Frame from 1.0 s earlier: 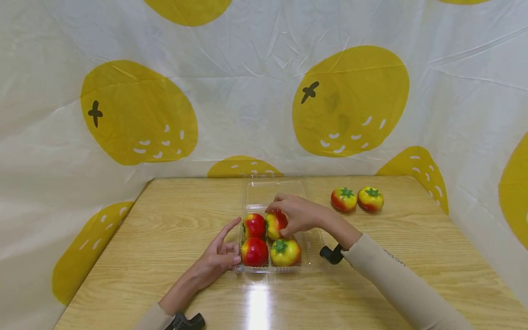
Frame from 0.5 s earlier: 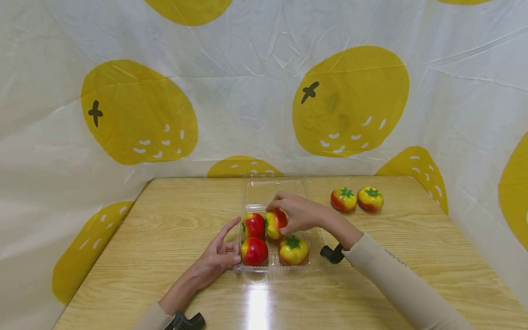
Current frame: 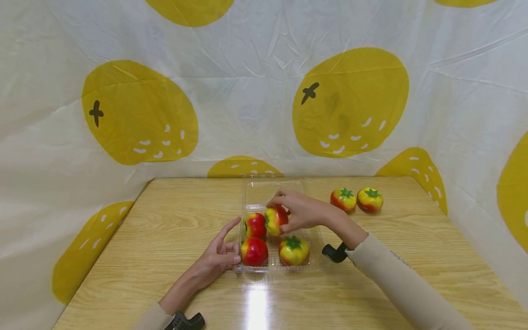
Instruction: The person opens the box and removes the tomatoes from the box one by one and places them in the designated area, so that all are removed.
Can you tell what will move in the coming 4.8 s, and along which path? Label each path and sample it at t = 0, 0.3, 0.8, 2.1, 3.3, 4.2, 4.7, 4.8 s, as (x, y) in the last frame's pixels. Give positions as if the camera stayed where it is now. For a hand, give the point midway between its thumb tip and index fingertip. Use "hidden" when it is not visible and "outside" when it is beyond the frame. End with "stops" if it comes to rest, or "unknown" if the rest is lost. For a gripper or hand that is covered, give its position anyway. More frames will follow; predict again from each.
yellow-red tomato with green stem: (276, 220) (276, 216) (279, 215) (298, 215) (311, 210) (328, 198) (335, 194) (337, 192)
right hand: (279, 220) (280, 218) (283, 216) (303, 216) (319, 211) (337, 199) (344, 194) (346, 193)

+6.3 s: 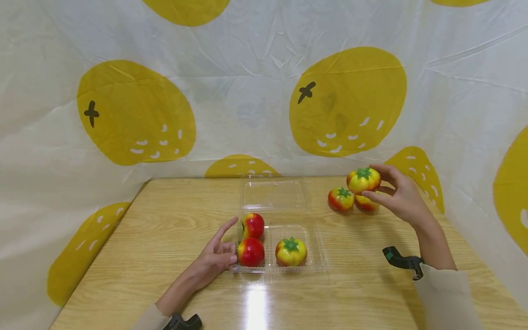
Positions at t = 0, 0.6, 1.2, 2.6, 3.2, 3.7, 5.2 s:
yellow-red tomato with green stem: (363, 181) (370, 180) (377, 181) (394, 183) (398, 188) (399, 195) (397, 199)
right hand: (373, 181) (381, 180) (389, 180) (405, 182) (408, 187) (409, 194) (407, 197)

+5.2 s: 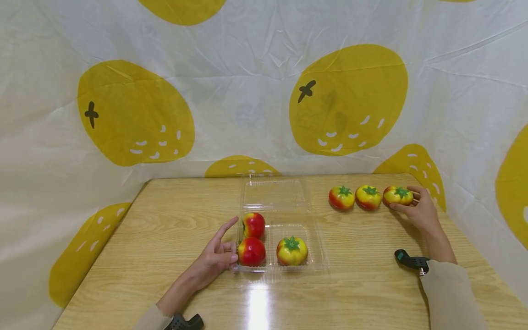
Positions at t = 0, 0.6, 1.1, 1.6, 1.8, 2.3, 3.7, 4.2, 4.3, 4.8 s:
right hand: (408, 195) (409, 193) (409, 190) (404, 182) (399, 178) (386, 175) (334, 192) (315, 209) (311, 213) (297, 232)

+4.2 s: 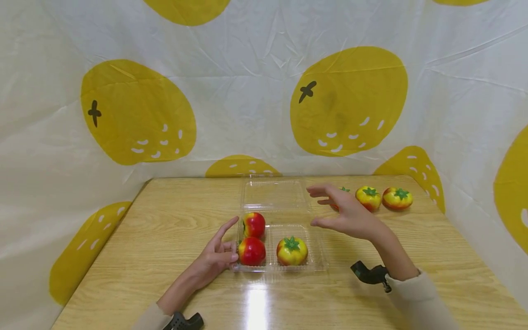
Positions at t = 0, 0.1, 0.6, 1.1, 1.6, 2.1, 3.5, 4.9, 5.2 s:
yellow-red tomato with green stem: (291, 251) (291, 251) (291, 251) (291, 251) (291, 251) (292, 250) (310, 221) (332, 207) (336, 206)
right hand: (315, 208) (311, 212) (297, 231) (293, 242) (295, 248) (295, 249) (314, 223) (336, 209) (340, 207)

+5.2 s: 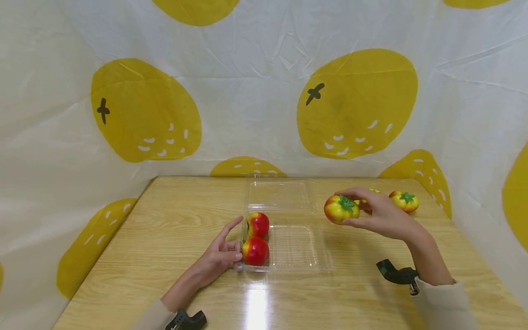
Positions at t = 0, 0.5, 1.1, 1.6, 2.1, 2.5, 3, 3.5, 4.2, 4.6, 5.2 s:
yellow-red tomato with green stem: (341, 209) (352, 213) (361, 216) (360, 219) (356, 221) (355, 222) (354, 222) (355, 222) (356, 222) (355, 222) (356, 226)
right hand: (346, 210) (356, 212) (365, 216) (365, 219) (360, 221) (360, 221) (359, 221) (360, 221) (361, 221) stops

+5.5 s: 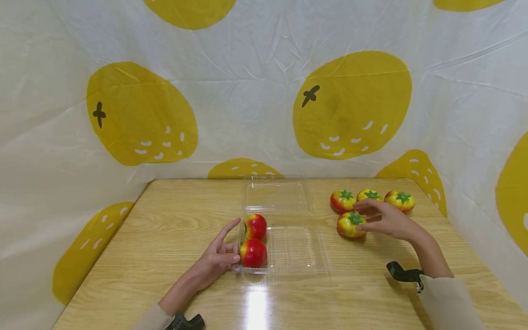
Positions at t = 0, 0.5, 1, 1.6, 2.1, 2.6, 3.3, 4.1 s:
right hand: (361, 219) (360, 213) (349, 212) (328, 211) (305, 212) (284, 216) (262, 229) (258, 230)

